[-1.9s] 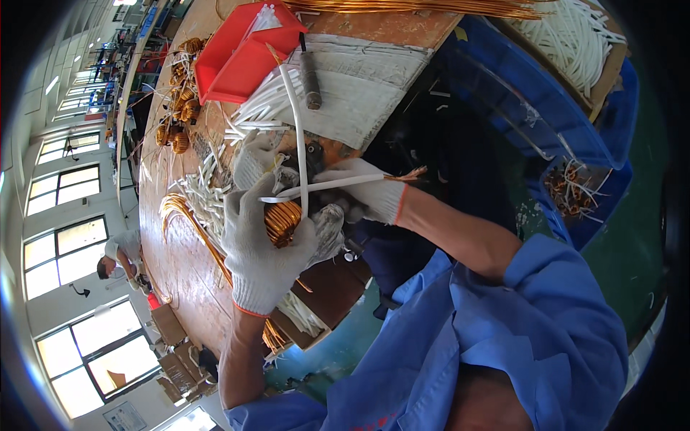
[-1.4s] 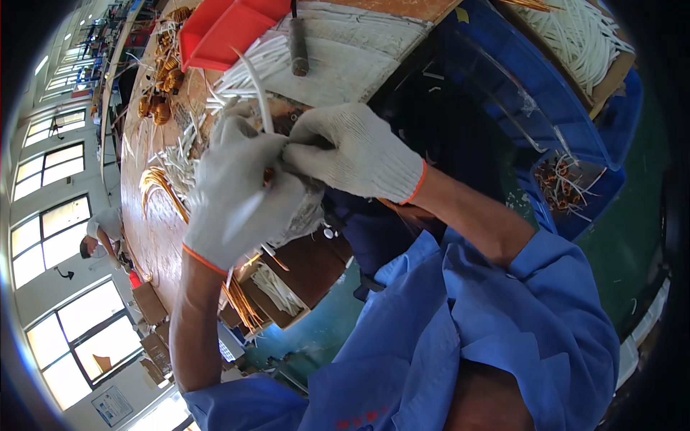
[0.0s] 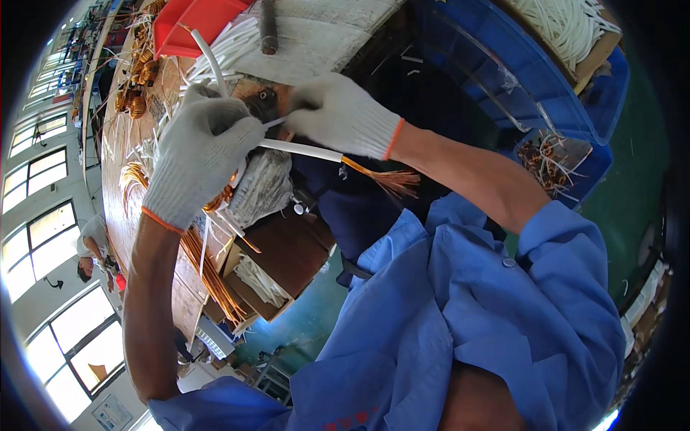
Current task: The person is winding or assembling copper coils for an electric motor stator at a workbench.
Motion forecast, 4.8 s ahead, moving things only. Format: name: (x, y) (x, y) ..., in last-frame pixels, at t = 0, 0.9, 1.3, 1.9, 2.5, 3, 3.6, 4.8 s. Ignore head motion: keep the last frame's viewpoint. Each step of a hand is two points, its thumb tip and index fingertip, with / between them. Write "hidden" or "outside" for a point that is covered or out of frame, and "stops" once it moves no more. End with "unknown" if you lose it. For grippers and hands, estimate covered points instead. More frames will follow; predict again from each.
copper toroidal coil with white-sleeved leads: (219, 194) (213, 160) (218, 160) (214, 165) (139, 240) (327, 25) (574, 228) hidden
white zip tie: (274, 123) (294, 93) (294, 93) (245, 142) hidden hidden hidden hidden
metal vise handle: (301, 205) (301, 205) (301, 205) (301, 205) (301, 205) (301, 205) (301, 205) (321, 187)
left hand: (253, 125)/(237, 130) (206, 48)/(222, 76) (258, 168)/(227, 140) (269, 204)/(215, 89) (131, 179)/(126, 139) (145, 87)/(140, 73) (185, 47)/(173, 48) (219, 140)/(215, 165)
right hand: (296, 116)/(296, 111) (257, 144)/(266, 205) (297, 148)/(294, 156) (286, 88)/(265, 120) (252, 299)/(209, 206) (304, 140)/(299, 162) (561, 223)/(550, 228) (337, 211)/(323, 183)

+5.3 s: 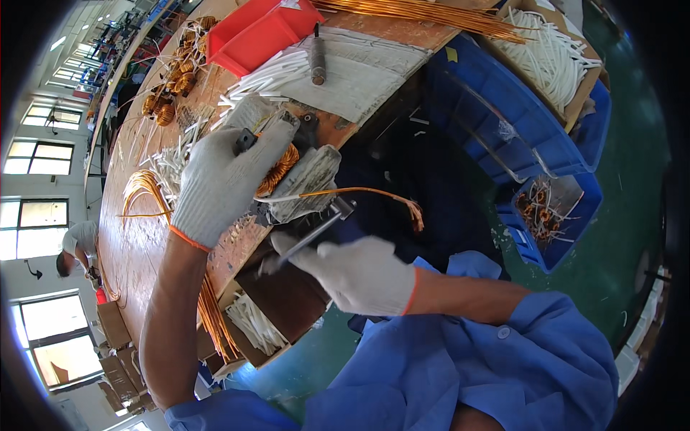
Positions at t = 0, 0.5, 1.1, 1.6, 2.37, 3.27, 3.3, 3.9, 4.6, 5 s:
metal vise handle: (310, 236) (360, 203) (309, 246) (342, 232) (342, 209) stops
long copper wire strand: hidden hidden hidden (186, 224) (378, 280) (401, 229) (398, 231) (323, 244) (352, 250) (344, 251)
white insulating sleeve: hidden hidden hidden hidden hidden hidden hidden (208, 236) (300, 265) (304, 257)
left hand: (286, 130)/(254, 166) (264, 195)/(229, 150) (215, 216)/(233, 208) (184, 220)/(184, 226) (302, 324)/(292, 322) (182, 177)/(186, 168) (180, 174)/(183, 167) (219, 238)/(224, 220) (316, 273)/(318, 245) (299, 272)/(287, 258)
right hand: (334, 273)/(286, 243) (367, 208)/(363, 187) (298, 263)/(273, 259) (352, 229)/(324, 246) (478, 278)/(474, 267) (421, 238)/(411, 226) (418, 241)/(406, 228) (357, 242)/(347, 230) (383, 254)/(375, 243) (379, 263)/(372, 245)

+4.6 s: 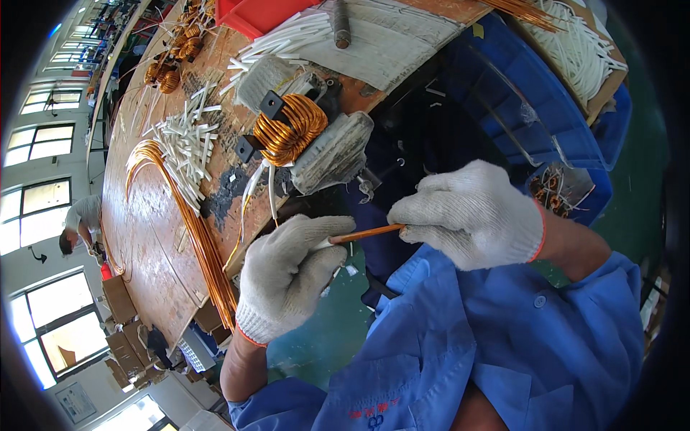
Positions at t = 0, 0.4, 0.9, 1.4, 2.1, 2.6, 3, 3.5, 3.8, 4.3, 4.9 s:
long copper wire strand: (379, 230) (369, 228) (370, 175) (421, 169) (345, 132) (328, 133) (328, 130) (333, 135) (321, 143) (334, 136) (341, 128)
white insulating sleeve: (322, 244) (324, 234) (397, 186) (377, 150) (279, 158) (278, 146) (273, 142) (277, 140) (258, 153) (262, 139) (265, 137)
left hand: (339, 253)/(342, 223) (318, 249)/(306, 234) (461, 197)/(454, 183) (255, 168)/(251, 128) (271, 196)/(273, 184) (298, 187)/(271, 161) (284, 163)/(272, 157) (279, 176)/(270, 162) (244, 183)/(246, 165) (248, 156)/(261, 170) (252, 160)/(263, 168)
right hand: (412, 234)/(404, 222) (406, 244)/(400, 224) (493, 214)/(477, 205) (432, 179)/(414, 161) (372, 146)/(360, 143) (339, 140)/(348, 140) (337, 141)/(347, 134) (346, 146)/(353, 138) (347, 147)/(350, 136) (367, 135)/(368, 133) (384, 118)/(385, 128)

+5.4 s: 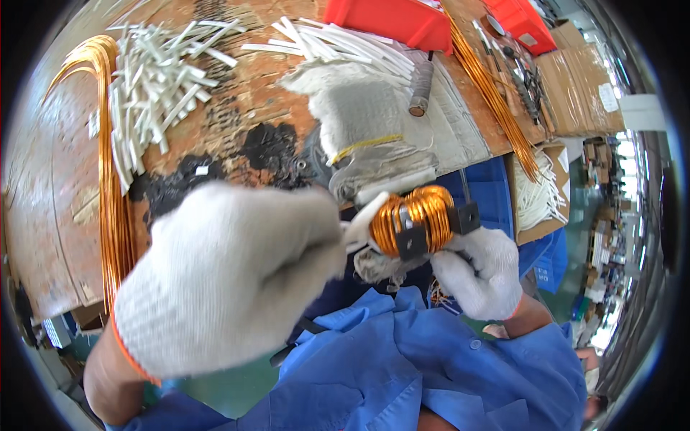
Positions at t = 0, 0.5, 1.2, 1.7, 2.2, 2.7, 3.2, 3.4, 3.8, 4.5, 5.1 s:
long copper wire strand: (429, 256) (412, 262) (398, 235) (390, 275) (375, 184) (444, 139) (484, 144) (454, 40) outside (364, 82) (623, 128)
white insulating sleeve: (365, 215) (351, 217) hidden hidden hidden hidden hidden hidden (374, 133) hidden hidden
hook tool with gray handle: (420, 87) (420, 87) (420, 87) (420, 87) (410, 84) (400, 81) (514, 183) (521, 272) (407, 284) (417, 331) (433, 380)
left hand: (316, 260)/(318, 250) (370, 272)/(328, 243) (327, 189)/(331, 163) (416, 232)/(394, 161) (413, 267)/(396, 175) (369, 191)/(357, 190) (418, 130)/(394, 116) (438, 55)/(419, 61) outside/(404, 20) (304, 1)/(365, 41) (594, 142)/(486, 206)
right hand: (433, 259)/(429, 244) (415, 273)/(408, 266) (404, 252)/(404, 240) (396, 321)/(399, 303) (378, 160)/(391, 161) (391, 86)/(403, 77) (517, 163)/(516, 144) (506, 273)/(503, 244) (405, 296)/(412, 253) (408, 345)/(414, 323) (432, 378)/(420, 357)

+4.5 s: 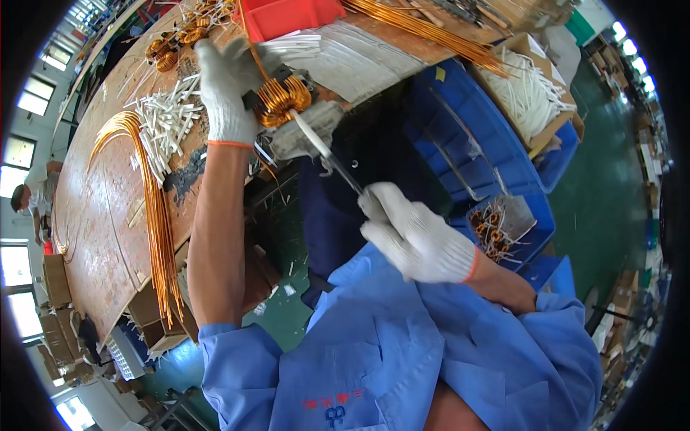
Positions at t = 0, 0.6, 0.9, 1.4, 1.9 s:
long copper wire strand: (257, 59) outside outside (339, 166) (258, 71)
hook tool with gray handle: (375, 210) (459, 302) (334, 185) (453, 289) (341, 211)
left hand: (197, 45)/(252, 41) outside/(253, 54) (234, 9)/(229, 40) (358, 146)/(332, 85) outside/(231, 16)
right hand: (372, 229)/(371, 204) (452, 295)/(436, 276) (328, 184)/(316, 152) (456, 295)/(425, 267) (334, 201)/(312, 174)

